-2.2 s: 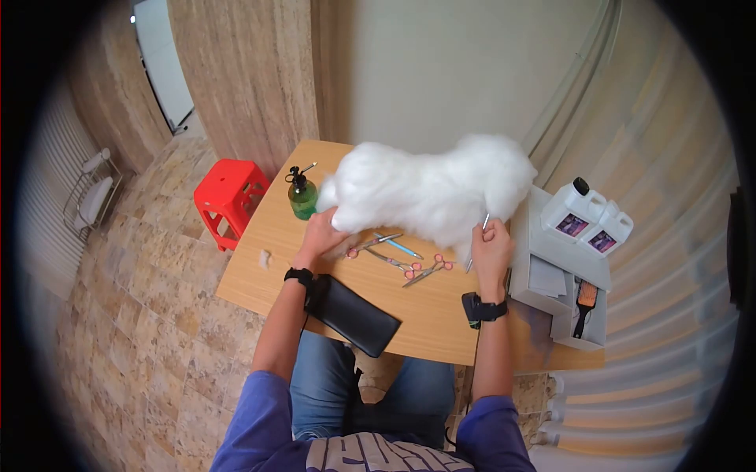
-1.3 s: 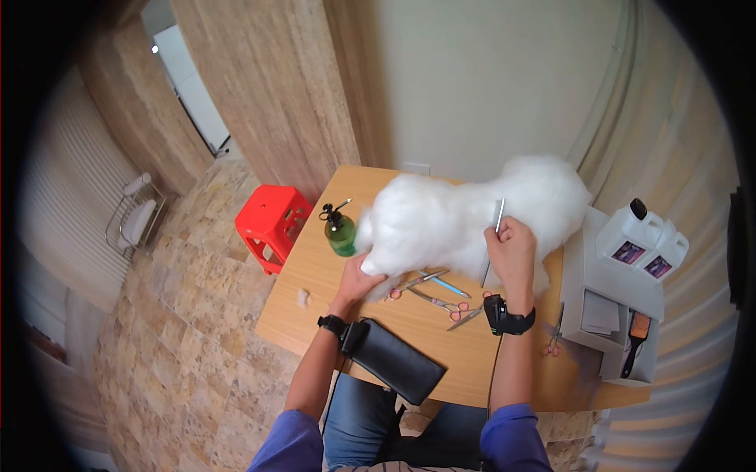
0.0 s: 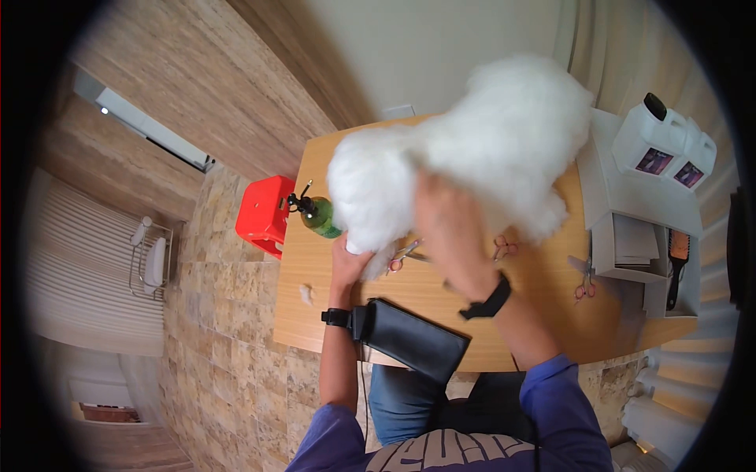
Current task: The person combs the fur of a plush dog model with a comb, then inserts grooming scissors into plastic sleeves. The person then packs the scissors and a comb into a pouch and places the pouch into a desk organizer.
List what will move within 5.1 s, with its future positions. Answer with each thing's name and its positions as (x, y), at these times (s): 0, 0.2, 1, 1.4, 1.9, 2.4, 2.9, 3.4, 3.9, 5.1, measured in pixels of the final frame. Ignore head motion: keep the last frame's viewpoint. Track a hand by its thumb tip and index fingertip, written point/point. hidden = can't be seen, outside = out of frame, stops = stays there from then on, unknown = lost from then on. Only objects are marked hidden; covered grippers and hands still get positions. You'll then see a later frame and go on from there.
metal grooming comb: (418, 195) (401, 212) (453, 169) (477, 140) (435, 171) (403, 192) (502, 126) (399, 214) (381, 252) (375, 256)
white plush dog model: (458, 163) (458, 164) (447, 162) (441, 157) (439, 158) (434, 161) (439, 164) (436, 166) (445, 164) (451, 165)
right hand: (423, 198)/(425, 193) (401, 225)/(404, 217) (451, 170)/(455, 167) (464, 141)/(472, 149) (423, 176)/(431, 181) (406, 198)/(408, 197) (481, 114)/(499, 123) (387, 221)/(397, 219) (369, 231)/(386, 245) (366, 258)/(377, 255)

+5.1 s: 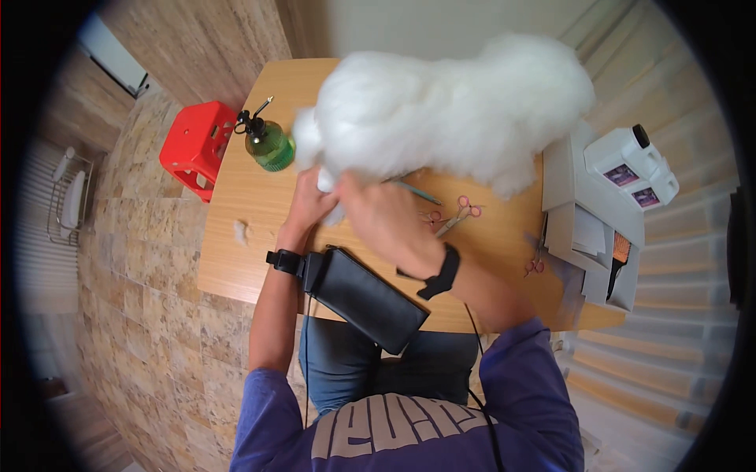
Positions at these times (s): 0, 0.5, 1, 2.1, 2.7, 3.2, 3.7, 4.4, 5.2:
metal grooming comb: (351, 191) (543, 108) (482, 113) (361, 190) (402, 164) (436, 188) (505, 284) stops
left hand: (349, 184)/(346, 166) (345, 185)/(344, 170) (348, 187)/(345, 171) (353, 185)/(346, 169) (354, 185)/(347, 173) (350, 188)/(348, 171) (305, 153)/(296, 123) (325, 328)/(327, 325) (348, 357)/(347, 356)
right hand: (341, 191)/(353, 190) (537, 92)/(539, 109) (473, 103)/(480, 115) (350, 178)/(367, 187) (399, 156)/(386, 172) (429, 172)/(436, 208) (493, 287)/(497, 286) (502, 287)/(502, 280) (479, 349)/(481, 348)

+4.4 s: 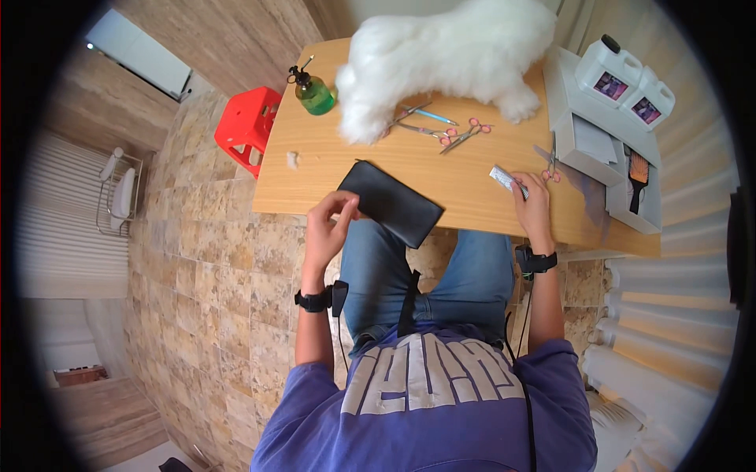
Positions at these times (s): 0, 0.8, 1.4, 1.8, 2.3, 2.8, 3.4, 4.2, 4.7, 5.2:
black leather pouch: (391, 204) (391, 204) (391, 204) (391, 204) (418, 211) (423, 217) (397, 208) (385, 210) (383, 208) (379, 209)
left hand: (354, 201)/(356, 202) (378, 252)/(378, 254) (352, 239)/(353, 247) (383, 223)/(381, 232) (414, 241)/(413, 243) (427, 266)/(410, 203) (387, 220)/(374, 196) (358, 217)/(373, 210) (357, 215)/(372, 208) (358, 218)/(363, 206)
right hand: (516, 184)/(514, 178) (502, 241)/(503, 241) (509, 235)/(515, 235) (454, 233)/(460, 220) (442, 224)/(455, 199) (424, 276)/(418, 229) (633, 459)/(653, 442) (637, 459)/(647, 444) (643, 413)/(648, 363) (660, 395)/(706, 340)

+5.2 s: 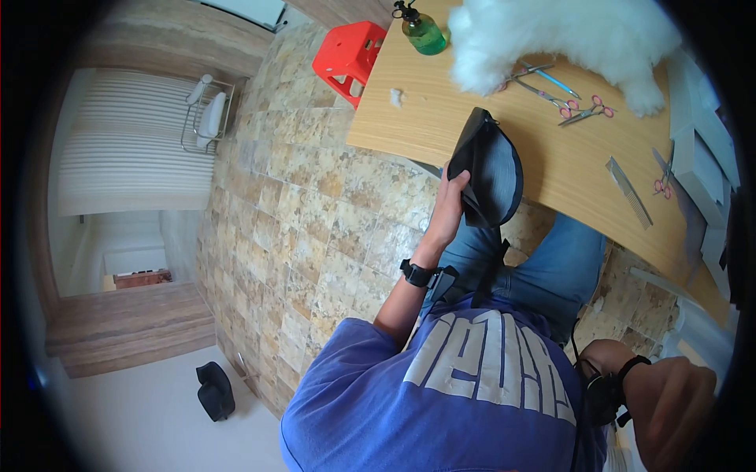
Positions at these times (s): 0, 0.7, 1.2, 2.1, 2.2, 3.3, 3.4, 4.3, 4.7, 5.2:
black leather pouch: (486, 169) (495, 172) (488, 174) (447, 146) (456, 146) (475, 146) stops
pink-handled grooming scissors: (587, 113) (587, 113) (587, 113) (582, 136) (585, 138) stops
translucent plastic scissor sleeve: (693, 236) (693, 236) (693, 236) (693, 236) (693, 236) (691, 258) (695, 271) (622, 256) (614, 254) (574, 229)
left hand: (463, 174)/(469, 161) (467, 173)/(478, 165) (462, 171)/(483, 168) (435, 145)/(418, 142) (436, 150)/(417, 143) (524, 193)/(527, 192) (533, 196)/(538, 195) (565, 240)/(558, 240) (586, 261)/(580, 256) (552, 230)/(541, 227)

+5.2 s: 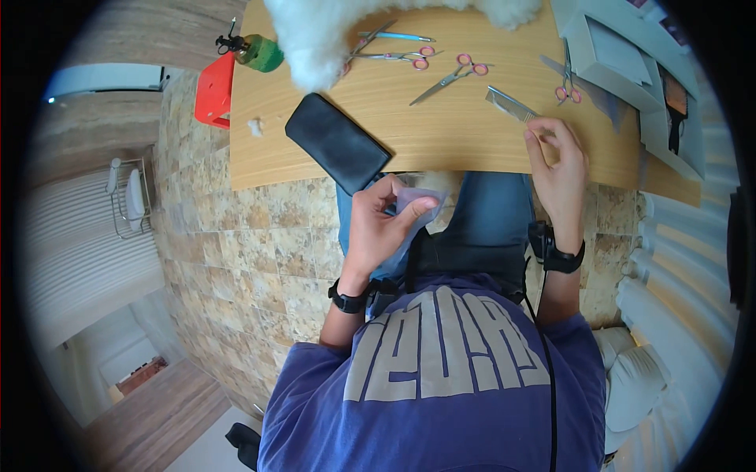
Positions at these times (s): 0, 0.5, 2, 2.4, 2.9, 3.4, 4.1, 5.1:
pink-handled grooming scissors: (449, 79) (449, 79) (439, 162) (432, 174) (395, 206) (394, 207) (388, 218) (384, 218)
translucent plastic scissor sleeve: (413, 215) (378, 235) (366, 234) (367, 237) (370, 229) (371, 223) (364, 228) (360, 230)
left hand: (429, 202)/(415, 204) (402, 221)/(386, 227) (398, 222)/(382, 223) (400, 223)/(384, 223) (400, 216)/(382, 219) (403, 217)/(387, 211) (401, 213)/(393, 197) (390, 205)/(387, 193)
right hand: (533, 130)/(539, 123) (478, 68)/(479, 60) (500, 97)/(500, 130) (481, 109)/(485, 143) (415, 156)/(431, 180) (413, 170)/(426, 192) (399, 182)/(403, 166) (408, 183)/(392, 170)

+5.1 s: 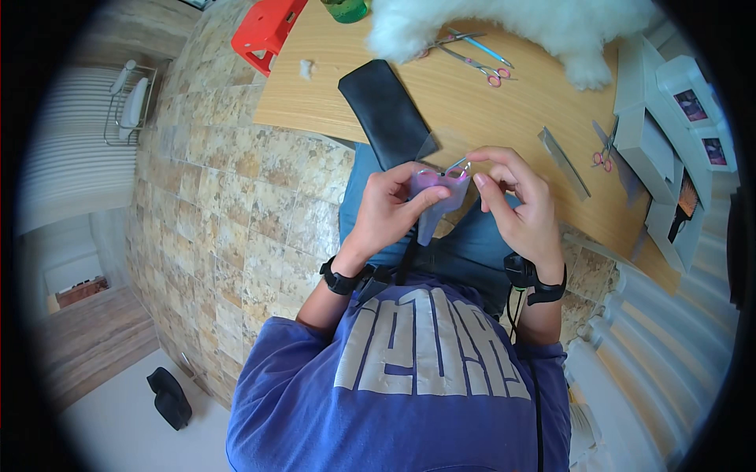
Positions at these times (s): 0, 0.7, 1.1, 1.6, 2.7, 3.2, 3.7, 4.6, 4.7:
pink-handled grooming scissors: (436, 201) (433, 209) (434, 210) (444, 212) (416, 184) (482, 159) (586, 93) (562, 104) (561, 102)
translucent plastic scissor sleeve: (436, 201) (433, 209) (434, 210) (444, 208) (418, 181) (488, 154) (589, 96) (568, 111) (565, 109)
left hand: (446, 192)/(443, 180) (441, 187)/(444, 180) (433, 177)/(436, 170) (447, 199)/(445, 164) (431, 190)/(424, 177) (441, 193)/(443, 184) (438, 196)/(441, 189) (394, 183)/(397, 181) (391, 173)/(394, 172)
right hand: (479, 178)/(472, 160) (462, 185)/(458, 176) (461, 187)/(463, 178) (465, 194)/(470, 189) (445, 162)/(443, 150) (544, 130)/(538, 131) (629, 126)/(628, 130) (591, 159)/(599, 152) (593, 164)/(602, 156)

